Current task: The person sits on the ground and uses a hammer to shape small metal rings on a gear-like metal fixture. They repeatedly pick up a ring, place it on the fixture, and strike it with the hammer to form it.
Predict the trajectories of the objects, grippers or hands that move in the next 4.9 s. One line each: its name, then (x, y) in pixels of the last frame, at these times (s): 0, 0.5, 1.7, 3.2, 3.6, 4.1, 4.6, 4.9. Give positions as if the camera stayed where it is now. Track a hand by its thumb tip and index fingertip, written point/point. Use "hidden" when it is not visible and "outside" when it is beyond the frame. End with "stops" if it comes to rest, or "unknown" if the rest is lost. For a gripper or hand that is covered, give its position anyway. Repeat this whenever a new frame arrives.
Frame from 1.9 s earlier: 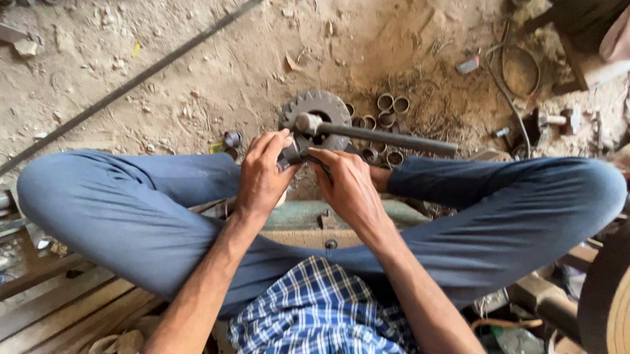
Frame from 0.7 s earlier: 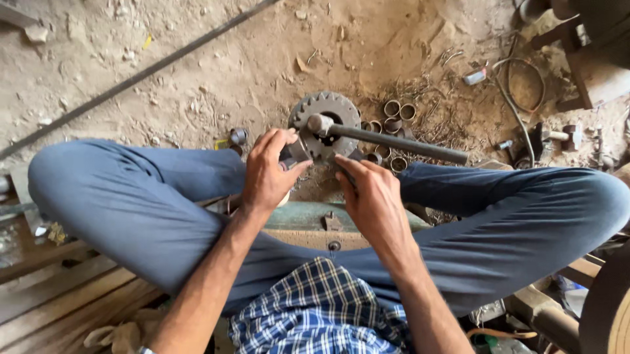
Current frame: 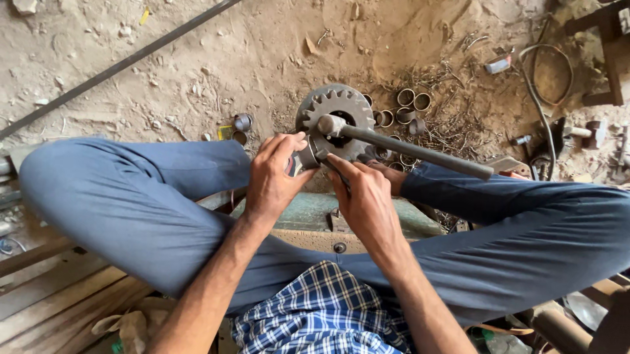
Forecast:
short metal ring: (307, 154) (302, 152) (316, 147) (319, 153) stops
flat metal file: (335, 171) (342, 167) (360, 172) (344, 170) (336, 163) (336, 173) stops
left hand: (315, 171)/(302, 143) (314, 166)/(297, 134) (323, 163)/(316, 127) (325, 172)/(320, 134) (325, 170)/(318, 135) (319, 175)/(323, 140) stops
right hand: (331, 174)/(329, 152) (339, 172)/(336, 151) (357, 178)/(357, 161) (340, 176)/(339, 157) (342, 188)/(333, 158) (335, 186)/(333, 167) (337, 182)/(335, 164) (335, 189)/(333, 162)

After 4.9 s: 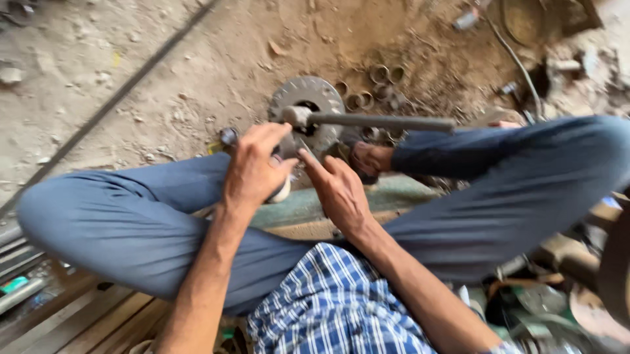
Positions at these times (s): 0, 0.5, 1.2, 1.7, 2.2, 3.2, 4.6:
flat metal file: (308, 155) (312, 159) (315, 153) (314, 159) (310, 152) (308, 152) (338, 156)
right hand: (310, 174)/(302, 149) (308, 163)/(306, 147) (314, 161)/(309, 144) (310, 164)/(304, 148) (312, 163)/(305, 145) (311, 165)/(305, 149) (332, 160)/(329, 139)

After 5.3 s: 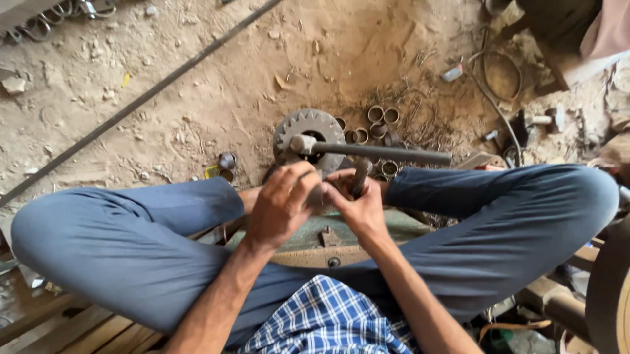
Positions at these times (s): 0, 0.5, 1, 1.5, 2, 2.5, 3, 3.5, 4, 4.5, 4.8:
short metal ring: (317, 194) (330, 189) (333, 187) (339, 194) (338, 191) (288, 163) (296, 173) (285, 171) (286, 177) (300, 164) (290, 162)
flat metal file: (360, 178) (355, 183) (348, 180) (356, 190) (361, 190) (327, 178) (320, 177) (314, 175) (307, 181) (322, 165) (314, 174)
left hand: (327, 199)/(319, 175) (323, 200)/(335, 186) (324, 199)/(337, 186) (325, 207)/(339, 190) (323, 205)/(341, 182) (298, 179)/(280, 147) (303, 181)/(291, 150) (294, 181)/(278, 161) (292, 187)/(283, 155) (305, 179)/(289, 145) (296, 176)/(277, 145)
right hand: (328, 187)/(330, 186) (331, 192)/(332, 188) (333, 193)/(333, 193) (335, 199)/(337, 194) (345, 196)/(343, 182) (325, 187)/(325, 167) (323, 188)/(314, 169) (320, 191)/(316, 175) (317, 196)/(310, 182) (329, 183)/(325, 157) (315, 183)/(312, 164)

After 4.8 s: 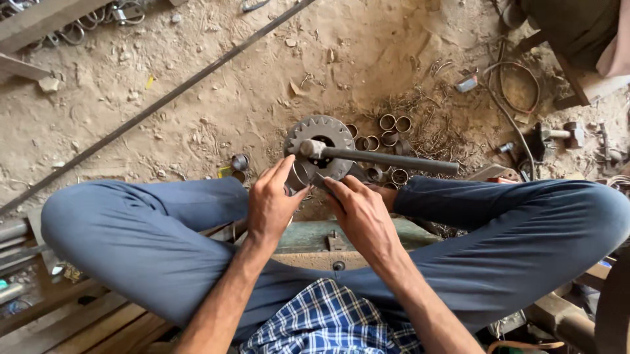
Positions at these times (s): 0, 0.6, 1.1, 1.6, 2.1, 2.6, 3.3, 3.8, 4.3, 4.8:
short metal ring: (301, 173) (302, 177) (301, 183) (300, 179) (304, 183) (319, 178) (296, 164) (292, 165) (283, 152) (290, 150)
flat metal file: (325, 187) (310, 174) (314, 176) (317, 178) (318, 182) hidden hidden hidden hidden hidden
ball-peen hammer: (370, 157) (370, 157) (370, 157) (370, 157) (370, 157) (370, 157) (370, 157) (370, 157) (357, 168) (342, 166)
left hand: (307, 187)/(290, 155) (310, 189)/(292, 156) (308, 188)/(298, 160) (315, 183)/(302, 159) (317, 194)/(302, 165) (314, 191)/(315, 159) (313, 179)/(297, 143) (311, 180)/(295, 142) (298, 165)/(278, 136) (305, 161)/(287, 134)
right hand: (326, 196)/(324, 177) (323, 197)/(318, 169) (330, 203)/(317, 171) (329, 193)/(321, 175) (333, 203)/(320, 172) (337, 194)/(335, 189) (339, 270)/(327, 269) (324, 249)/(317, 243) (364, 175)/(377, 176) (350, 191)/(358, 182)

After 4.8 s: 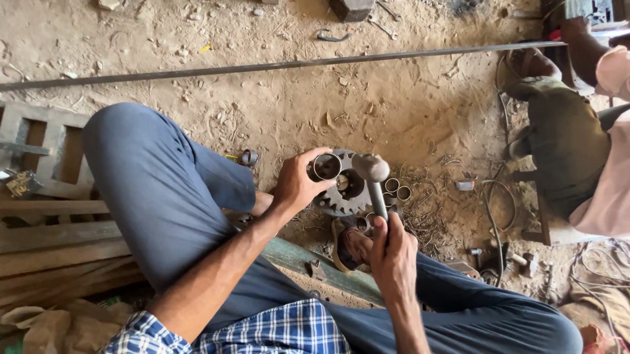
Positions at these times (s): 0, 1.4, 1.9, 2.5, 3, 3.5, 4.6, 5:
short metal ring: (326, 167) (331, 165) (332, 167) (333, 170) (333, 173) (341, 172) (339, 172) (325, 168)
ball-peen hammer: (378, 202) (375, 189) (379, 195) (372, 196) (367, 188) (368, 182) (358, 186) (350, 196)
left hand: (334, 182)/(330, 153) (339, 185)/(332, 154) (337, 182)/(334, 153) (340, 188)/(335, 149) (338, 187)/(329, 143) (340, 189)/(328, 145) (342, 185)/(324, 138) (341, 184)/(324, 138)
right hand: (378, 225)/(383, 222) (372, 212)/(383, 206) (377, 223)/(393, 210) (371, 220)/(374, 228) (372, 211)/(374, 216) (367, 209)/(379, 200) (360, 207)/(366, 207) (355, 219)/(363, 211)

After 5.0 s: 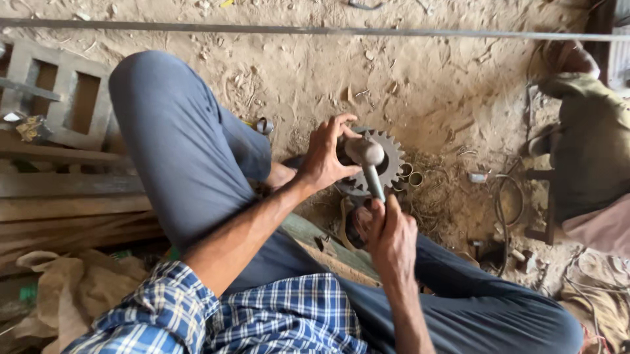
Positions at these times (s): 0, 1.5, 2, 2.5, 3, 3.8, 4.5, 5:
ball-peen hammer: (374, 183) (382, 184) (381, 183) (398, 181) (398, 177) (393, 181) (402, 180) (411, 180)
left hand: (361, 170)/(353, 120) (360, 164)/(349, 136) (359, 163)/(344, 137) (359, 166)/(345, 141) (356, 165)/(349, 138) (360, 169)/(349, 132) (358, 169)/(354, 120) (359, 167)/(356, 125)
right hand: (375, 207)/(384, 200) (384, 209)/(385, 221) (380, 207)/(388, 206) (397, 208)/(409, 201) (393, 201)/(401, 195) (390, 203)/(397, 201) (397, 207)/(407, 199) (408, 201)/(397, 214)

